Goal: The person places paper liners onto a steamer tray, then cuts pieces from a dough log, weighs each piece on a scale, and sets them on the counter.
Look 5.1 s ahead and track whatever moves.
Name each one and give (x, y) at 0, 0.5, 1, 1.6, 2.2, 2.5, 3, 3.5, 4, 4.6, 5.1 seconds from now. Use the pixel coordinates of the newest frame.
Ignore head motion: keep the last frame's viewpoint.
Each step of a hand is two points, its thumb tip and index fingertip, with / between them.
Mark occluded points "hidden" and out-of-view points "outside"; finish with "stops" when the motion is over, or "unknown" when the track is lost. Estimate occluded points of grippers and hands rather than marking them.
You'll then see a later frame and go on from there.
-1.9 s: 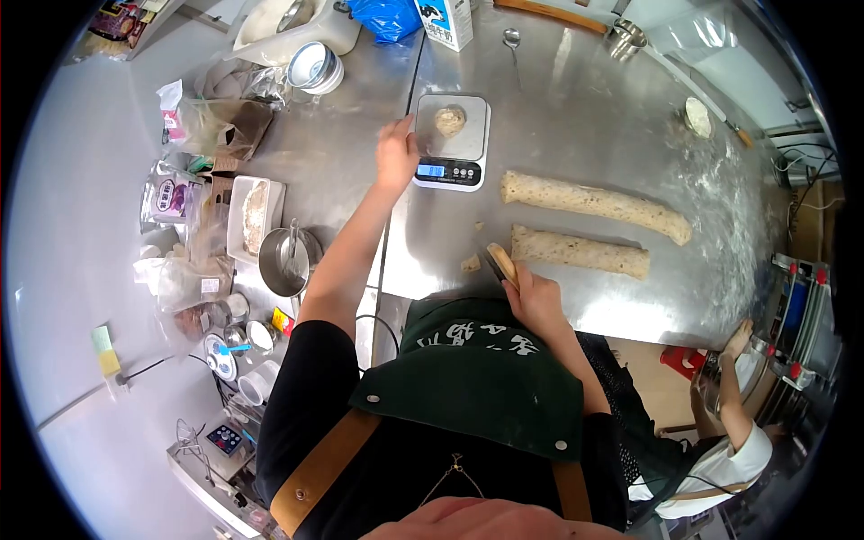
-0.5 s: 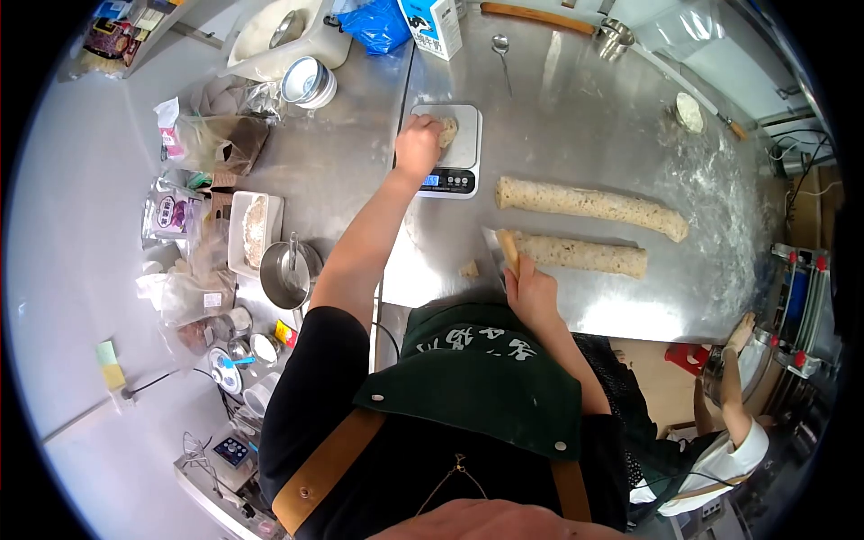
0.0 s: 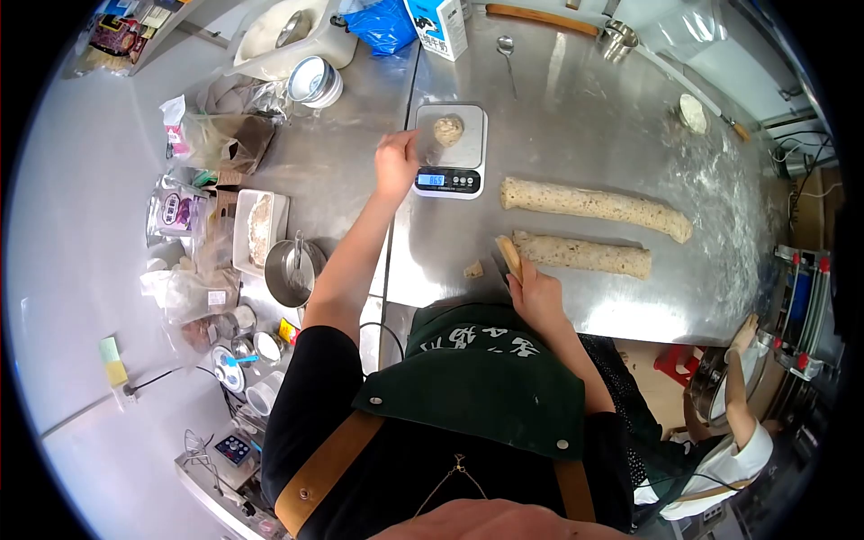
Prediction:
dough scraper with wooden handle: (506, 259) (511, 260) (575, 285) (510, 259) (508, 257) (504, 256) (505, 257) (504, 256) (514, 253) (494, 238) (503, 237)
small dough scrap: (473, 270) (473, 270) (473, 270) (473, 270) (473, 270) (473, 270) (473, 270) (473, 270) (480, 262) (481, 233) (467, 242)
left hand: (412, 138)/(417, 130) (418, 147)/(419, 141) (487, 150)/(485, 142) (431, 159)/(430, 151) (428, 166)/(427, 159) (427, 172)/(426, 166) (396, 160)/(397, 155) (414, 162)/(416, 158) (476, 268)/(478, 250) (482, 236)/(479, 226) (464, 246)/(466, 236)
right hand: (510, 277)/(521, 259) (520, 280)/(524, 277) (572, 311)/(576, 303) (518, 289)/(521, 274) (516, 286)/(518, 274) (517, 283)/(517, 274) (512, 277)/(519, 274) (510, 277)/(519, 272) (516, 274)/(527, 259) (500, 258)/(507, 250) (506, 258)/(516, 249)

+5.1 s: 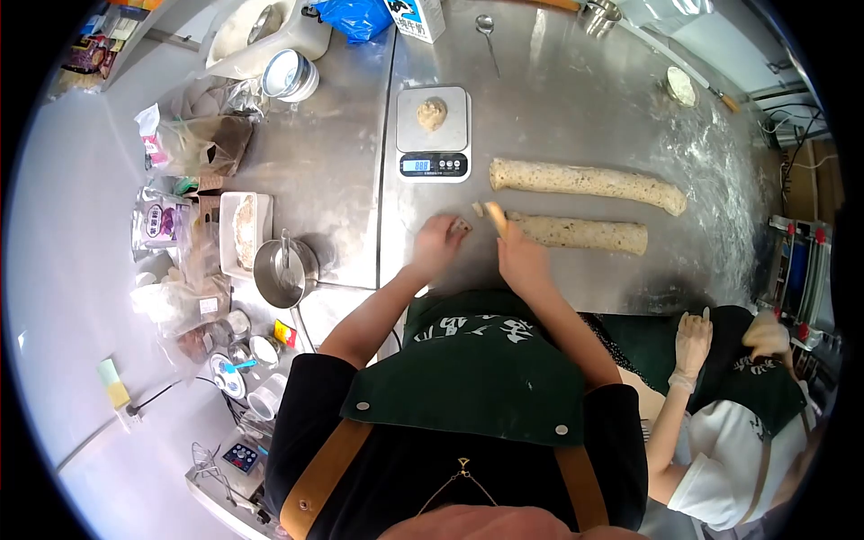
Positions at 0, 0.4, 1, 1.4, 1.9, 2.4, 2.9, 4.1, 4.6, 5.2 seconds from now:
dough scraper with wooden handle: (495, 220) (504, 220) (476, 204) (493, 234) stops
left hand: (456, 232)/(457, 221) (475, 211)/(477, 204) (459, 208)/(458, 206) (418, 139)/(415, 136) (419, 118)/(427, 105) (388, 138)/(387, 129) (389, 151)/(390, 143) (427, 108)/(423, 100) (421, 114)/(427, 104) (424, 112)/(420, 100)
right hand: (500, 242)/(510, 231) (505, 242)/(519, 230) (482, 226)/(491, 218) (501, 256)/(510, 244) stops

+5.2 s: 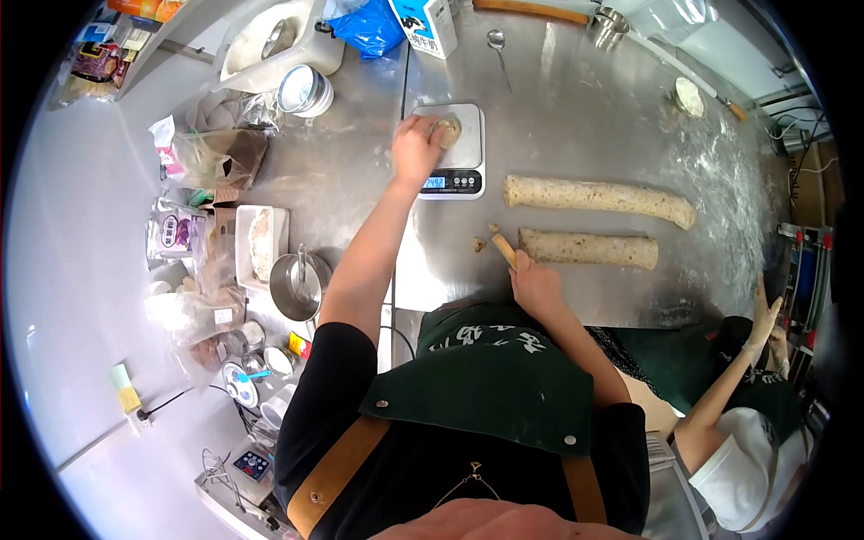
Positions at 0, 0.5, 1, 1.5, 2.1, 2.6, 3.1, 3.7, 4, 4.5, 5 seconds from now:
dough scraper with wooden handle: (504, 250) (504, 249) (505, 248) (531, 267) (631, 266) (655, 268) (574, 265) (549, 255) (541, 246) (540, 237) (559, 296)
round seeded dough piece: (447, 131) (448, 130) (449, 130) (449, 128) (478, 115) (579, 119) stops
oblong seeded dough piece: hidden hidden hidden hidden hidden hidden hidden hidden hidden (520, 240) (514, 270)
left hand: (439, 130)/(435, 118) (448, 127)/(443, 116) (455, 125)/(438, 105) (461, 139)/(456, 117) (492, 114)/(485, 99) (597, 119)/(569, 77) (527, 245)/(535, 222) (522, 259)/(530, 237) (521, 255)/(528, 234) (525, 252)/(522, 230) (504, 281)/(514, 257)
right hand: (511, 271)/(520, 262) (512, 271)/(521, 264) (511, 271)/(522, 262) (534, 289)/(546, 280) (629, 284)/(641, 270) (652, 283)/(661, 279) (572, 285)/(586, 269) (545, 279)/(560, 263) (540, 269)/(551, 256) (539, 260)/(550, 247) (570, 316)/(573, 304)

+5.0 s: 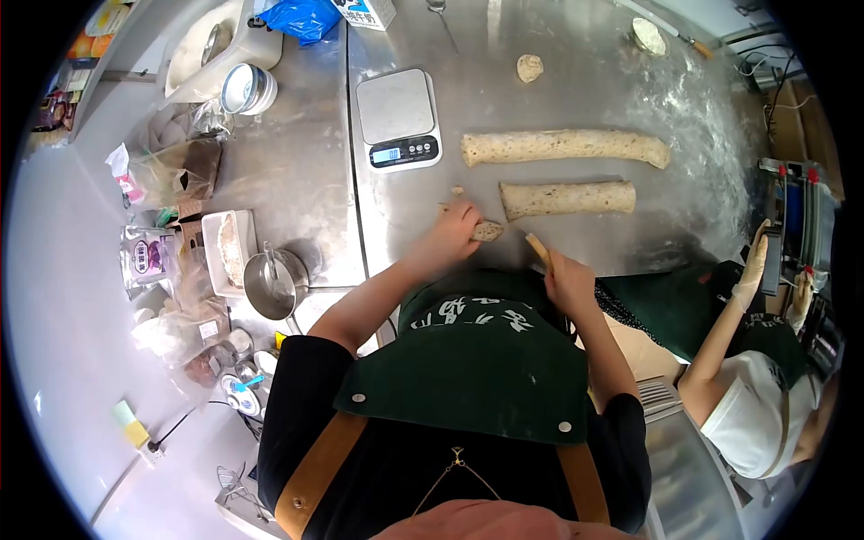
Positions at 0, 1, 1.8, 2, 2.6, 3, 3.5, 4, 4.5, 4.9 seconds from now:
oblong seeded dough piece: (485, 231) (390, 104) stops
left hand: (476, 244)/(483, 218) (393, 133)/(372, 111) (433, 212)/(432, 202) (442, 217)/(440, 205) (382, 111)/(383, 106) (431, 162)/(431, 152) (456, 197)/(459, 192) (393, 99)/(395, 93) (375, 150)/(376, 143) (429, 205)/(430, 203)

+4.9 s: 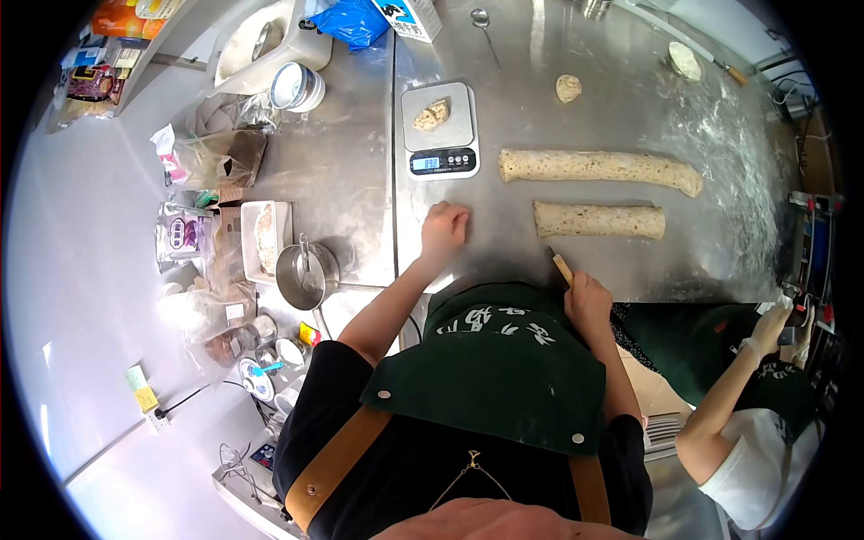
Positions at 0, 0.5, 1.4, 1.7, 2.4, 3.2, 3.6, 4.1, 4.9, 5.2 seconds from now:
dough scraper with wooden handle: (562, 267) (564, 268) (556, 223) (548, 209) (536, 220) (503, 217) (540, 214) (537, 221) stops
tiny dough scrap: hidden hidden hidden (531, 213) (499, 217) (487, 222) stops
left hand: (463, 215)/(464, 213) (526, 220)/(531, 210) (529, 212)/(531, 205) (529, 212)/(530, 206) (485, 215)/(484, 207) (490, 227)/(492, 223) (473, 225)/(470, 220) (466, 172)/(467, 171) (396, 141)/(398, 133) (386, 166)/(387, 159)
right hand: (572, 291)/(577, 282) (572, 287)/(580, 282) (555, 223)/(572, 215) (540, 215)/(561, 201) (537, 232)/(553, 213) (507, 236)/(516, 213) (537, 230)/(550, 211) (537, 241)/(547, 221) stops

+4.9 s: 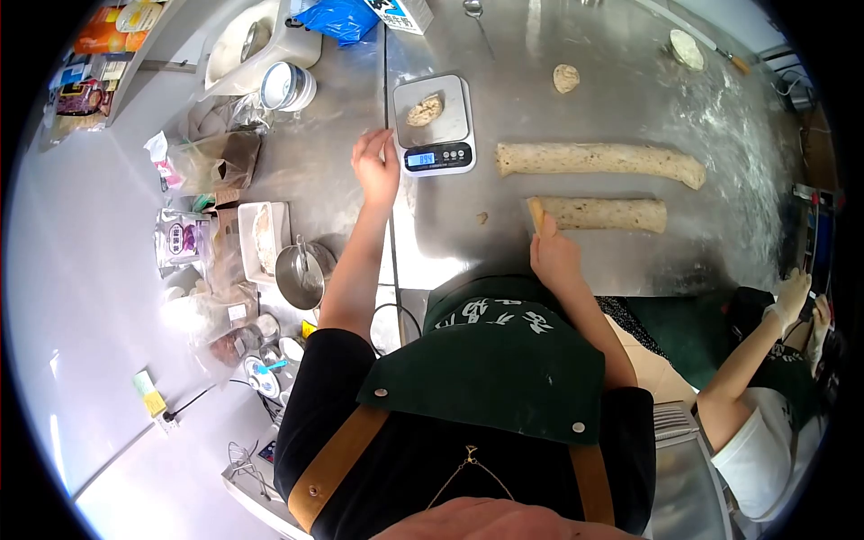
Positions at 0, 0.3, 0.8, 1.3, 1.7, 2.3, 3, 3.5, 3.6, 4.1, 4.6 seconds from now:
dough scraper with wooden handle: (535, 216) (533, 216) (533, 215) (548, 224) (590, 236) (646, 225) (568, 210) (555, 199) (555, 199) (572, 239) (546, 237)
oblong seeded dough piece: (425, 109) (425, 109) (425, 109) (434, 107) (491, 80) (609, 71) (600, 74) stops
seeded dough slice: hidden hidden hidden hidden hidden hidden hidden (543, 212) (543, 212) (544, 237) (426, 110)
left hand: (388, 139)/(389, 131) (379, 164)/(380, 158) (406, 138)/(398, 127) (438, 120)/(432, 94) (502, 90)/(488, 70) (618, 88)/(609, 70) (541, 230)/(550, 196) (539, 229)/(544, 195) (542, 229)/(543, 196) (541, 252)/(547, 225) (422, 118)/(425, 104)
right hand: (535, 237)/(546, 217) (535, 239)/(546, 218) (536, 239)/(545, 218) (549, 245)/(564, 220) (592, 250)/(607, 227) (645, 243)/(664, 225) (566, 231)/(583, 209) (555, 221)/(567, 202) (553, 220)/(566, 202) (574, 257)/(587, 235) (552, 257)/(559, 232)

